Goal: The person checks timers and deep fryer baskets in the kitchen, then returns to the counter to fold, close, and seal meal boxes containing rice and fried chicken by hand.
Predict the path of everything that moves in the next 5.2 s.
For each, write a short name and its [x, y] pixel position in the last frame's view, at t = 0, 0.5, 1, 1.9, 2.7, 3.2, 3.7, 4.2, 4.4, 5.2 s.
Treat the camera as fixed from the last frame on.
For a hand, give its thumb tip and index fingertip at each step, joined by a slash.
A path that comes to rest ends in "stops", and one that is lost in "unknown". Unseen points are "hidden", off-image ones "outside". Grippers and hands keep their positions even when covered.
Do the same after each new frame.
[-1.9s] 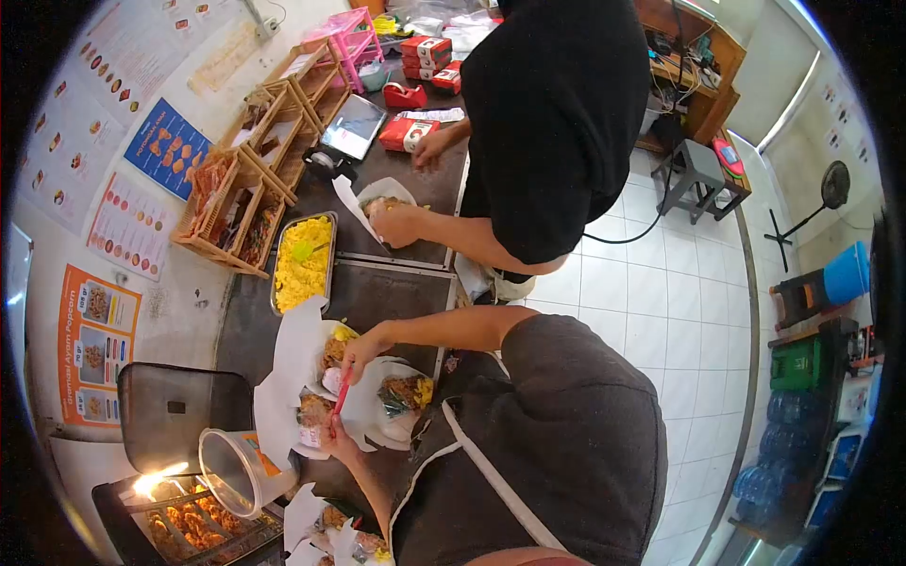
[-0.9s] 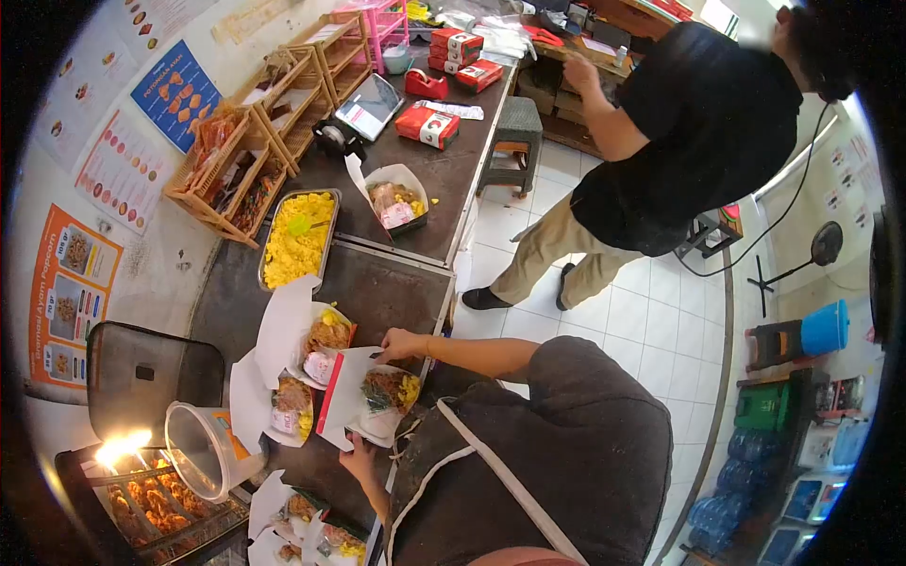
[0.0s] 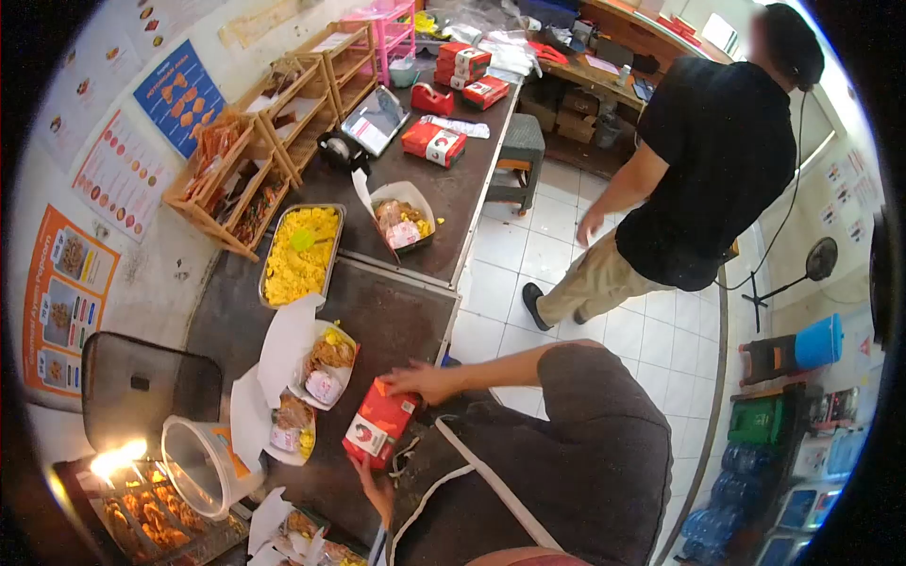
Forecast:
red cardboard meal box with rice and chicken: [334, 555] [334, 555] [334, 555] [334, 555] [334, 555] [334, 555] [334, 555] [352, 548] [343, 531] [358, 423]
left hand: [376, 469]/[362, 452] [383, 451]/[342, 438] [378, 455]/[341, 448] [388, 465]/[362, 461] [390, 431]/[355, 425] [393, 435]/[352, 425] outside outside/[373, 563] [353, 561]/[355, 555] [340, 477]/[346, 475]
right hand: [420, 400]/[387, 393] [407, 415]/[373, 392] [393, 425]/[372, 406] [400, 420]/[379, 409] [392, 402]/[384, 401] [387, 410]/[380, 406] [352, 558]/[349, 545] [352, 525]/[355, 520] [348, 496]/[352, 490] [353, 366]/[364, 361]

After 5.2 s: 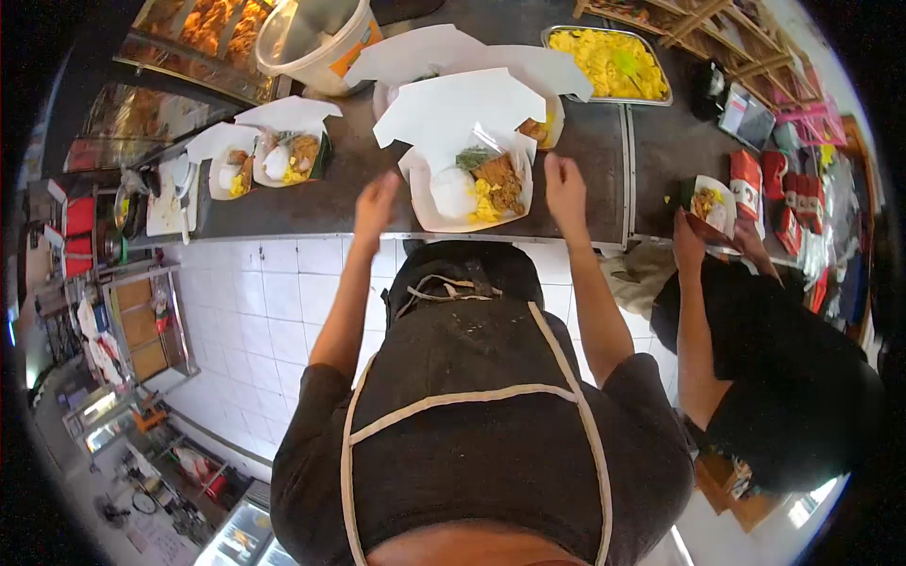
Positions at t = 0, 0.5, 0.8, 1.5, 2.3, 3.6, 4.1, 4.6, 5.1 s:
left hand: [396, 178]/[396, 181] [405, 157]/[409, 171] [409, 178]/[411, 184] [407, 170]/[409, 164] [414, 129]/[419, 122] [428, 81]/[437, 76] [439, 89]/[438, 90] [437, 88]/[439, 76] [427, 130]/[429, 116]
right hand: [544, 156]/[545, 165] [512, 137]/[512, 142] [513, 158]/[521, 170] [517, 168]/[520, 171] [524, 130]/[518, 127] [516, 78]/[519, 83] [464, 92]/[478, 99] [494, 99]/[496, 100] [533, 123]/[532, 118]

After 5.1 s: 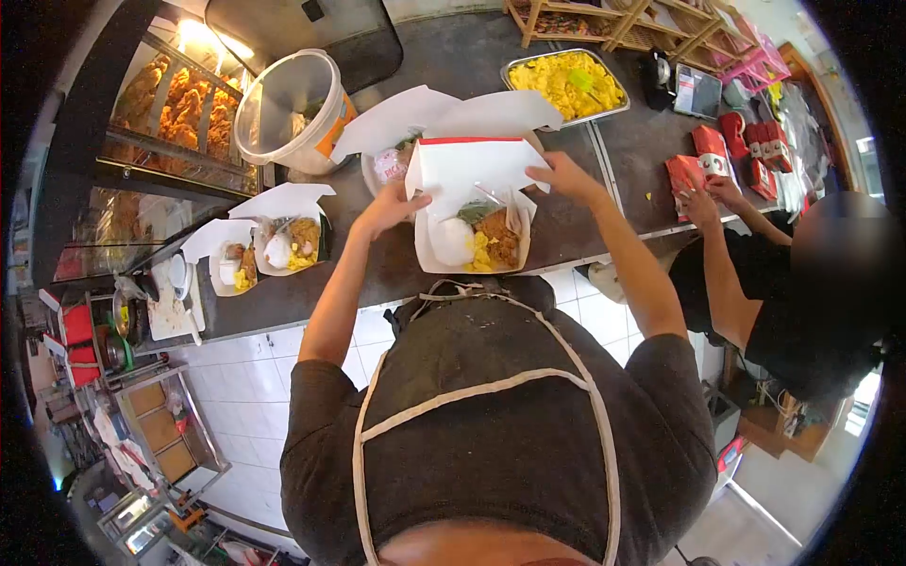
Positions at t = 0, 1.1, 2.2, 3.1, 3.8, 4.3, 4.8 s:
red cardboard meal box with rice and chicken: [474, 216] [471, 226] stops
left hand: [429, 195]/[425, 180] [422, 224]/[419, 216] [430, 262]/[428, 219] [448, 250]/[416, 221] [428, 229]/[423, 224] [437, 227]/[432, 228] [456, 264]/[443, 228]
right hand: [524, 166]/[520, 161] [521, 198]/[521, 203] [523, 271]/[517, 221] [505, 249]/[517, 214] [521, 252]/[517, 233] [526, 246]/[521, 229] [524, 245]/[520, 236]

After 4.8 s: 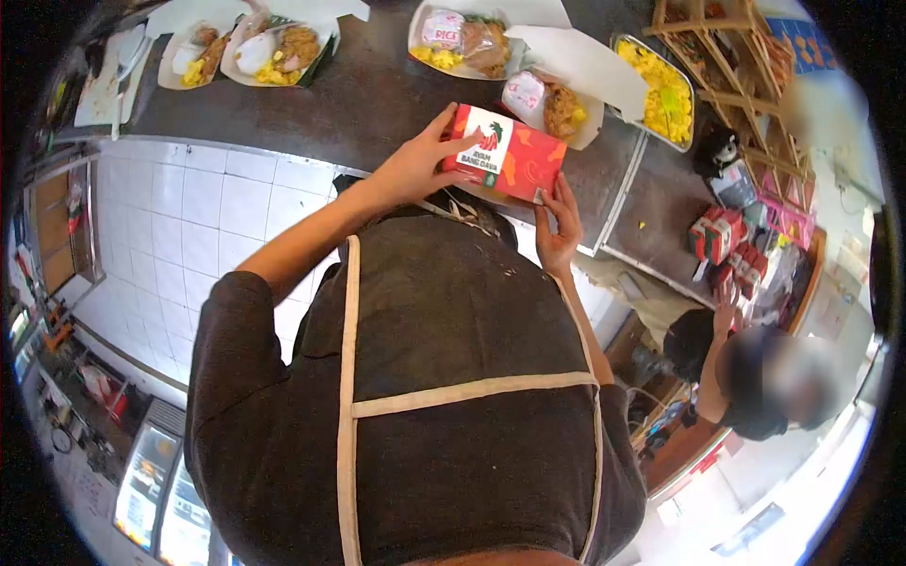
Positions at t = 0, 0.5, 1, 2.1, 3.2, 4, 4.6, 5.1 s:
red cardboard meal box with rice and chicken: [504, 154] [525, 160] [546, 163] [540, 163] [523, 172] [527, 172] [539, 170] [540, 163]
left hand: [467, 180]/[479, 136] [477, 196]/[504, 154] [517, 193]/[528, 159] [524, 193]/[535, 144] [500, 198]/[515, 164] [502, 193]/[516, 165] [509, 194]/[523, 165] [520, 195]/[529, 165]
right hand: [540, 204]/[544, 194] [542, 200]/[550, 191] [707, 194]/[706, 195] [694, 190]/[691, 191] [536, 233]/[544, 241] [582, 242]/[581, 238] [559, 313]/[560, 307] [721, 185]/[721, 182]

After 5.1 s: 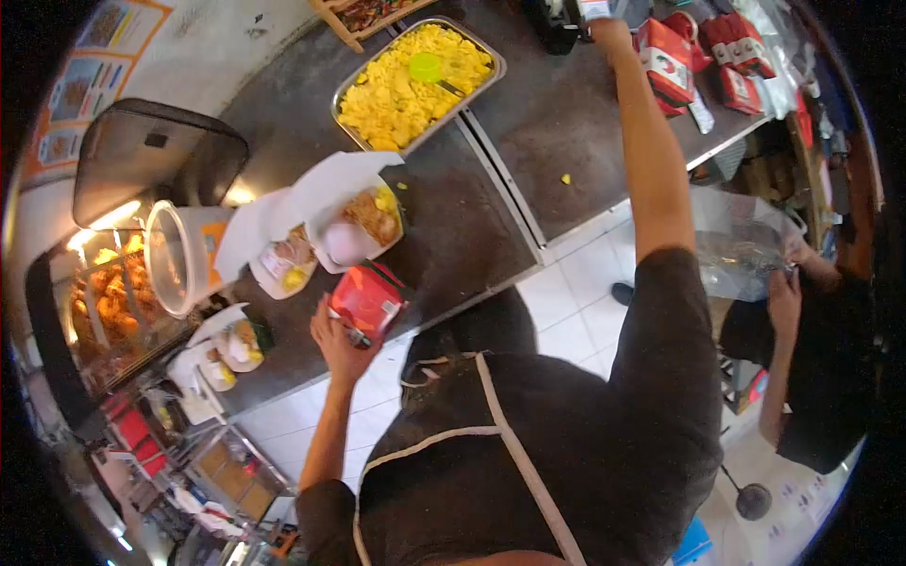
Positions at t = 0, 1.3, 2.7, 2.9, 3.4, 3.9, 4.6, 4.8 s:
red cardboard meal box with rice and chicken: hidden hidden hidden hidden [319, 349] [378, 295] [385, 291] [385, 290]
red cardboard meal box with rice and chicken: [365, 301] [363, 306] [363, 307] [360, 315] [372, 310] [550, 138] [562, 149] [562, 149]
left hand: [378, 334]/[349, 322] [372, 343]/[340, 329] [366, 349]/[337, 337] [364, 353]/[335, 336] [385, 345]/[341, 308] [384, 321]/[363, 301] [396, 320]/[370, 308] [396, 322]/[371, 308]
right hand: [585, 28]/[585, 25] [568, 32]/[574, 33] [382, 337]/[389, 315] [378, 351]/[368, 342] [411, 327]/[361, 288] [563, 166]/[552, 111] [578, 43]/[582, 42] [574, 54]/[578, 60]

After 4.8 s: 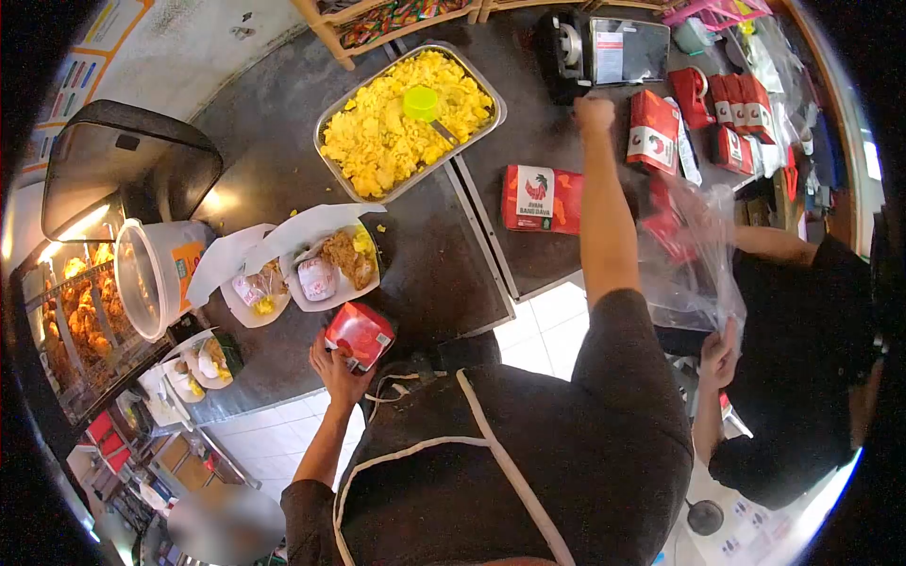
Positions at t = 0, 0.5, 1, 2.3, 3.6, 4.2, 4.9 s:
red cardboard meal box with rice and chicken: [360, 334] [354, 341] [357, 338] [548, 200] stops
red cardboard meal box with wrapped rice and chicken: [333, 263] [333, 263] [333, 263] [333, 267] [377, 321] [377, 329] [380, 337]
left hand: [369, 364]/[346, 352] [366, 369]/[341, 356] [362, 375]/[339, 365] [320, 314]/[304, 310] [291, 328]/[306, 323] [294, 316]/[296, 311] [321, 320]/[320, 311]
right hand: [577, 100]/[579, 107] [416, 337]/[413, 333] [375, 363]/[386, 364] [374, 271]/[380, 250] [376, 283]/[375, 282] [355, 294]/[347, 287] [354, 318]/[355, 301]

